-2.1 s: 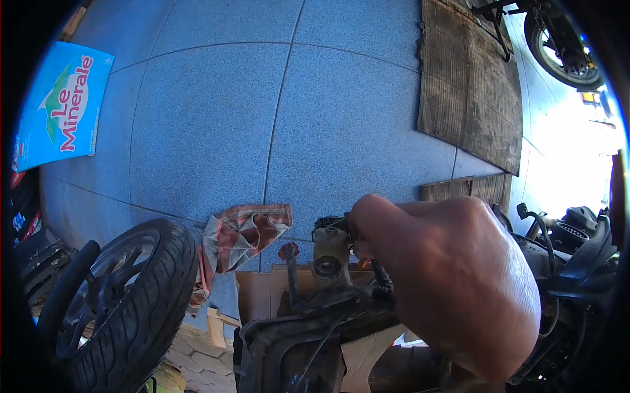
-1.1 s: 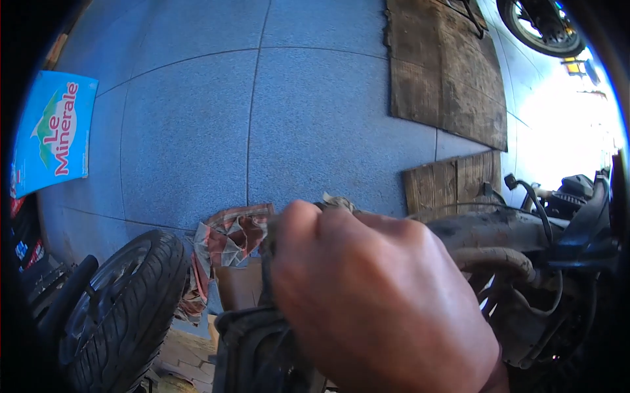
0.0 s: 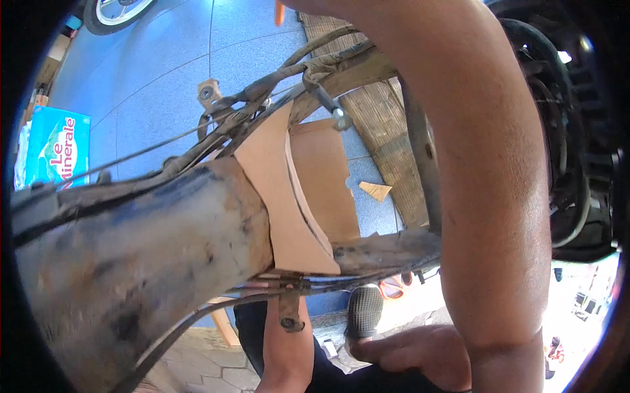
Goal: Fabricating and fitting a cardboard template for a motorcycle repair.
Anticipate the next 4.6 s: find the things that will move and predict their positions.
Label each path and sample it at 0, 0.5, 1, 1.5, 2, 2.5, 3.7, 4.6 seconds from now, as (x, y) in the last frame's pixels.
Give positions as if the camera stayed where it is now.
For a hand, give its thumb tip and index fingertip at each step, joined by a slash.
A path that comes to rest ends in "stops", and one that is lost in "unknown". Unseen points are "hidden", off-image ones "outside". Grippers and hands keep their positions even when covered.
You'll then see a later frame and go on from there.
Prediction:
brown cardboard sheet: (323, 187) (290, 269) (311, 281) (318, 284) (300, 269) (301, 270) (301, 270) (304, 263)
orange and white pen: (281, 12) (366, 263) outside (379, 384) (362, 356) (345, 346) (389, 337) (389, 348)
left hand: (306, 292)/(300, 279) (285, 275)/(292, 268) (278, 263)/(298, 257) (327, 269)/(309, 255) (306, 290)/(322, 259) (306, 290)/(321, 259) (309, 284)/(321, 258) (273, 275)/(269, 263)
right hand: outside outside/(481, 61) (477, 354)/(479, 326) (399, 275)/(398, 268) (354, 273)/(353, 267) (343, 267)/(341, 260) (393, 256)/(401, 253) (380, 308)/(383, 296)

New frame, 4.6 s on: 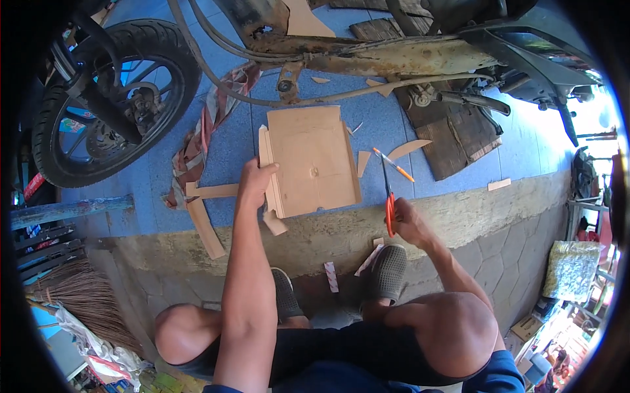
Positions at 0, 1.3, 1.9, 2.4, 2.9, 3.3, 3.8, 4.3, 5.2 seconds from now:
brown cardboard sheet: (311, 162) (315, 161) (319, 169) (325, 169) (329, 173) stops
orange-handled scissors: (389, 199) (386, 227) (380, 223) (385, 219) (388, 215) (395, 212) (396, 204) (396, 197) (408, 206)
left hand: (277, 166)/(276, 159) (339, 198)/(331, 187) (340, 202)/(335, 192) (347, 206)/(339, 196) (353, 213)/(347, 202) (355, 221)/(348, 209) (352, 223)/(344, 210) (354, 225)/(346, 209) (318, 222)/(314, 201)
right hand: (390, 224)/(393, 211) (380, 245)/(384, 242) (372, 235)/(380, 243) (376, 227)/(380, 240) (378, 220)/(383, 238) (383, 216)/(382, 234) (382, 210)/(382, 230) (384, 202)/(385, 222) (413, 209)/(413, 240)

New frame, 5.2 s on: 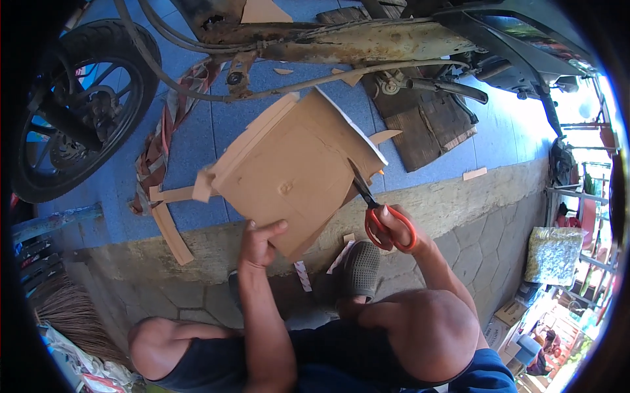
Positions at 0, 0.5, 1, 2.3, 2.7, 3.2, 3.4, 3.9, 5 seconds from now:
brown cardboard sheet: (292, 173) (284, 172) (282, 171) (276, 174) (284, 174) (287, 176) (286, 178) (276, 179) (289, 174)
orange-handled scissors: (373, 205) (361, 213) (358, 217) (342, 210) (347, 205) (351, 203) (349, 203) (338, 209) (343, 197)
left hand: (282, 222)/(277, 200) (264, 220)/(259, 195) (254, 219)/(252, 196) (308, 201)/(301, 192) (314, 204)/(308, 194) (319, 210)/(309, 196) (318, 209)/(309, 197) (310, 207)/(301, 198) (314, 207)/(310, 200)
right hand: (382, 205)/(384, 236) (373, 213)/(362, 242) (353, 224)/(361, 245) (335, 219)/(346, 234) (337, 212)/(343, 232) (339, 208)/(342, 225) (341, 205)/(341, 221) (340, 206)/(341, 240) (341, 194)/(338, 225)

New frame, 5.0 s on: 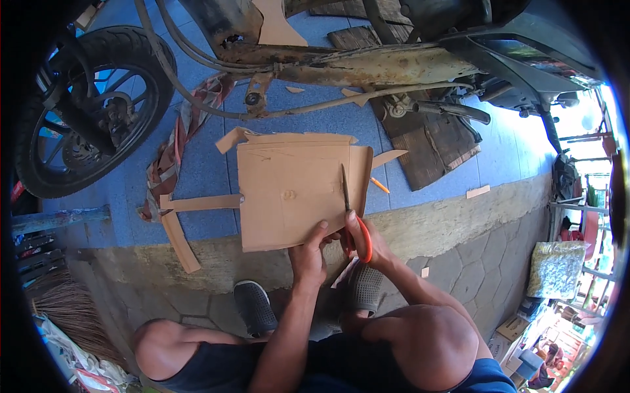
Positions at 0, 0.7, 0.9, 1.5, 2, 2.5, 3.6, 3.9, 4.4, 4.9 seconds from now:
brown cardboard sheet: (300, 191) (298, 190) (302, 190) (300, 187) (282, 177) (277, 181) (287, 172) stops
orange-handled scissors: (351, 214) (352, 209) (355, 201) (359, 202) (366, 216) (359, 222) (356, 219) stops
left hand: (323, 223)/(319, 216) (324, 223)/(322, 214) (327, 226)/(323, 215) (318, 230)/(314, 215) (276, 214)/(265, 191) (271, 217)/(262, 193) (302, 210)/(299, 199) (301, 210)/(295, 200) (301, 213)/(297, 202) (297, 211)/(291, 198)
right hand: (350, 211)/(345, 241) (345, 210)/(348, 230) (348, 201)/(349, 225) (363, 197)/(356, 229) (367, 218)/(372, 243) (358, 228)/(367, 249) (348, 225)/(353, 242) (351, 225)/(350, 242) (346, 223)/(360, 240) (349, 221)/(356, 241)

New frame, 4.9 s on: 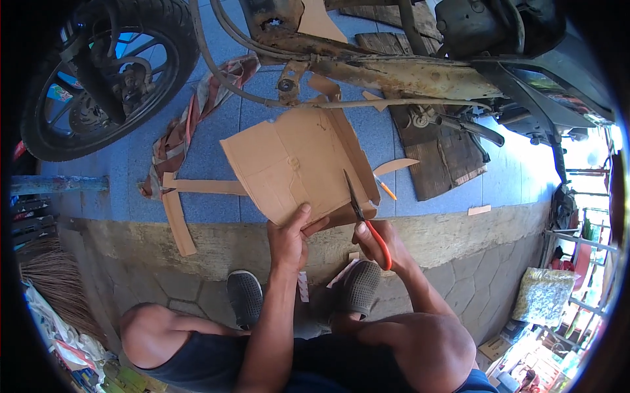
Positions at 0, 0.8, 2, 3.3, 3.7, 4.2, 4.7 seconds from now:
brown cardboard sheet: (298, 165) (303, 162) (310, 164) (320, 168) (324, 168) (325, 169) (311, 167)
orange-handled scissors: (362, 219) (365, 213) (365, 208) (375, 195) (379, 195) (381, 192) (384, 199)
left hand: (306, 205)/(301, 192) (313, 206)/(308, 193) (317, 206)/(313, 192) (322, 214)/(317, 194) (327, 214)/(321, 196) (324, 217)/(320, 197) (278, 195)/(277, 182)
right hand: (359, 222)/(361, 243) (353, 218)/(363, 238) (358, 208)/(357, 230) (370, 190)/(365, 210) (369, 192)/(366, 219) (375, 189)/(367, 213) (387, 198)/(380, 234)

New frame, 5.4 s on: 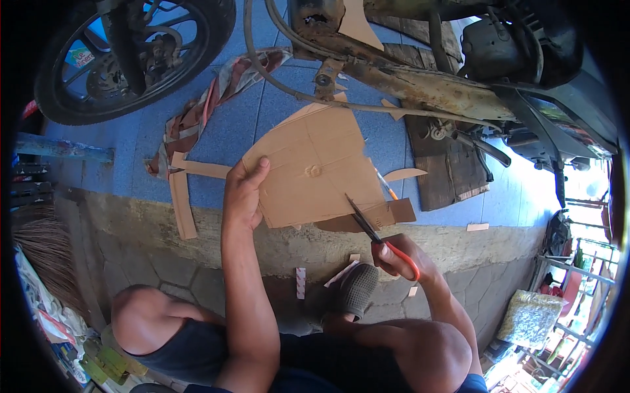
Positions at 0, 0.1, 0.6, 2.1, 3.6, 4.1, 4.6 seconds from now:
brown cardboard sheet: (313, 169) (312, 169) (311, 167) (312, 173) (320, 166) (330, 169) (339, 170)
orange-handled scissors: (379, 241) (378, 242) (375, 237) (367, 244) (359, 231) (364, 228) (373, 226)
left hand: (264, 157)/(269, 150) (265, 157)/(270, 150) (263, 155)/(268, 148) (270, 161)/(273, 149) (335, 201)/(331, 194) (306, 186)/(302, 179) (314, 191)/(308, 182)
right hand: (380, 245)/(384, 267) (379, 247)/(386, 267) (384, 238)/(382, 268) (361, 251)/(376, 270) (355, 235)/(356, 257) (359, 229)/(356, 256) (364, 225)/(358, 249)

